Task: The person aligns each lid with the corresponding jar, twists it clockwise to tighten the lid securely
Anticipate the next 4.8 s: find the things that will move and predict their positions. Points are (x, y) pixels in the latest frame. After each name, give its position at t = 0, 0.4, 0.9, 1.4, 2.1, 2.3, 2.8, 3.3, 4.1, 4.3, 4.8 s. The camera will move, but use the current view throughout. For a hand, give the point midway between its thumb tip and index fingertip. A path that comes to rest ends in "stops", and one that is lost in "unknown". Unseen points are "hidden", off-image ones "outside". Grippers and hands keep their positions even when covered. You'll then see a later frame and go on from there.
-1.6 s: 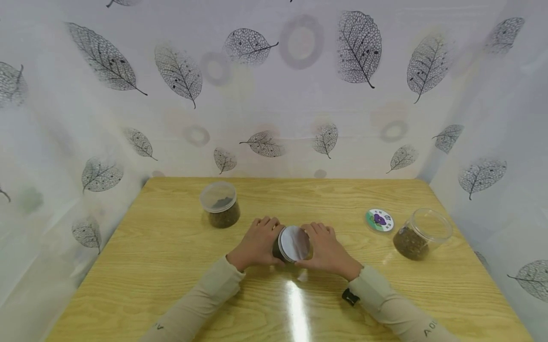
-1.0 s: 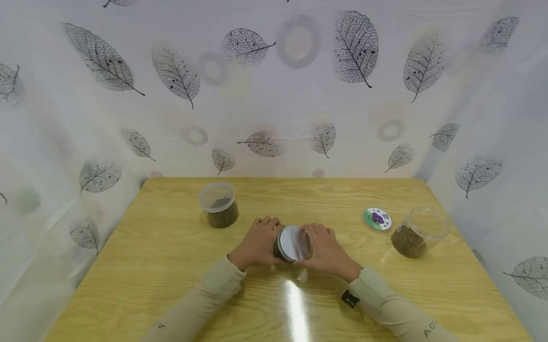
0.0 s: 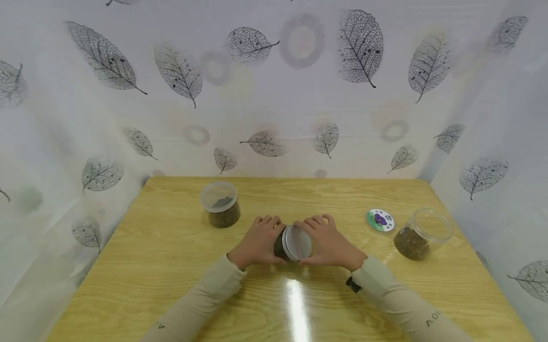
silver metal lid: (298, 242) (297, 243) (298, 243) (298, 242) (293, 239) (291, 237) (291, 215) (288, 198) stops
small jar with dark contents: (288, 246) (287, 246) (289, 246) (288, 246) (288, 245) (288, 243) (289, 224) (287, 207) stops
left hand: (285, 247) (285, 246) (287, 246) (286, 246) (283, 245) (281, 245) (282, 225) (281, 207) stops
right hand: (297, 245) (296, 245) (296, 244) (295, 243) (299, 248) (298, 246) (297, 223) (295, 204) (294, 202) (295, 202) (302, 202)

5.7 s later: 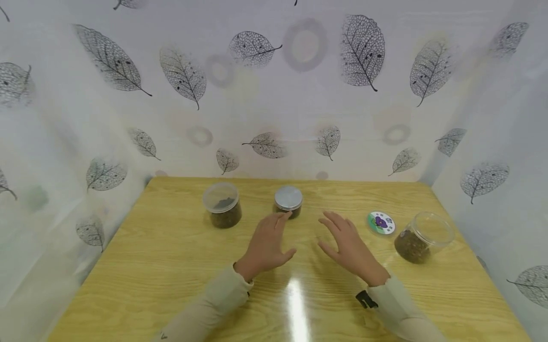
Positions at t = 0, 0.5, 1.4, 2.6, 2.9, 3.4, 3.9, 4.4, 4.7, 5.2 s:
left hand: (293, 231) (309, 230) (343, 213) (370, 216) (378, 217) (389, 220) (396, 229) (390, 233) stops
right hand: (320, 232) (354, 247) (409, 250) (439, 238) (435, 237) (433, 237) (431, 237) stops

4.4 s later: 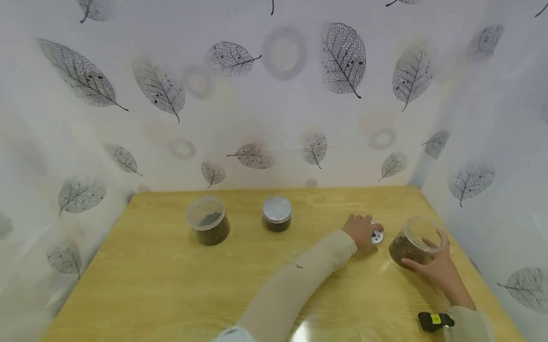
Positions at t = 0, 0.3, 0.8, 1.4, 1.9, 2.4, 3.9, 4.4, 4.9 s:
lid with purple flower label: (374, 234) (374, 234) (372, 235) (366, 234) (359, 231) (329, 230) (289, 240) (291, 243) (295, 243)
large clear jar with brown contents: (416, 243) (417, 244) (416, 243) (412, 242) (405, 240) (394, 242) (332, 247) (322, 251) (317, 252)
left hand: (382, 240) (383, 239) (379, 238) (374, 235) (369, 234) (341, 232) (301, 238) (304, 241) (305, 241)
right hand: (422, 243) (423, 244) (419, 244) (414, 243) (406, 240) (394, 243) (335, 251) (326, 256) (320, 254)

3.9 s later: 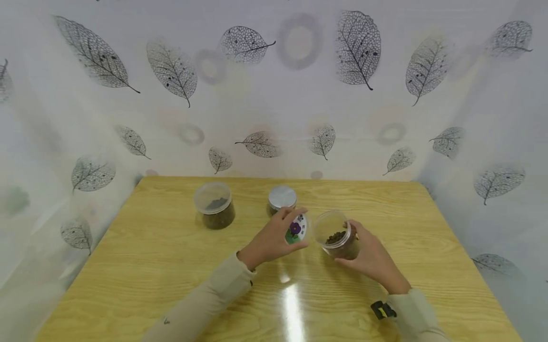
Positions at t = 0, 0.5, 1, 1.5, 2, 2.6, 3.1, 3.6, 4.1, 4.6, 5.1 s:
lid with purple flower label: (295, 229) (298, 231) (301, 232) (303, 233) (301, 233) (303, 233) (311, 235) (318, 235) stops
large clear jar with brown contents: (337, 237) (327, 241) (323, 241) (321, 243) (321, 242) (323, 243) (328, 244) (334, 246) stops
left hand: (307, 228) (310, 230) (311, 231) (310, 233) (310, 234) (312, 235) (319, 238) (326, 239) (318, 240) stops
right hand: (340, 241) (330, 246) (325, 244) (323, 245) (322, 244) (323, 244) (329, 245) (337, 249) stops

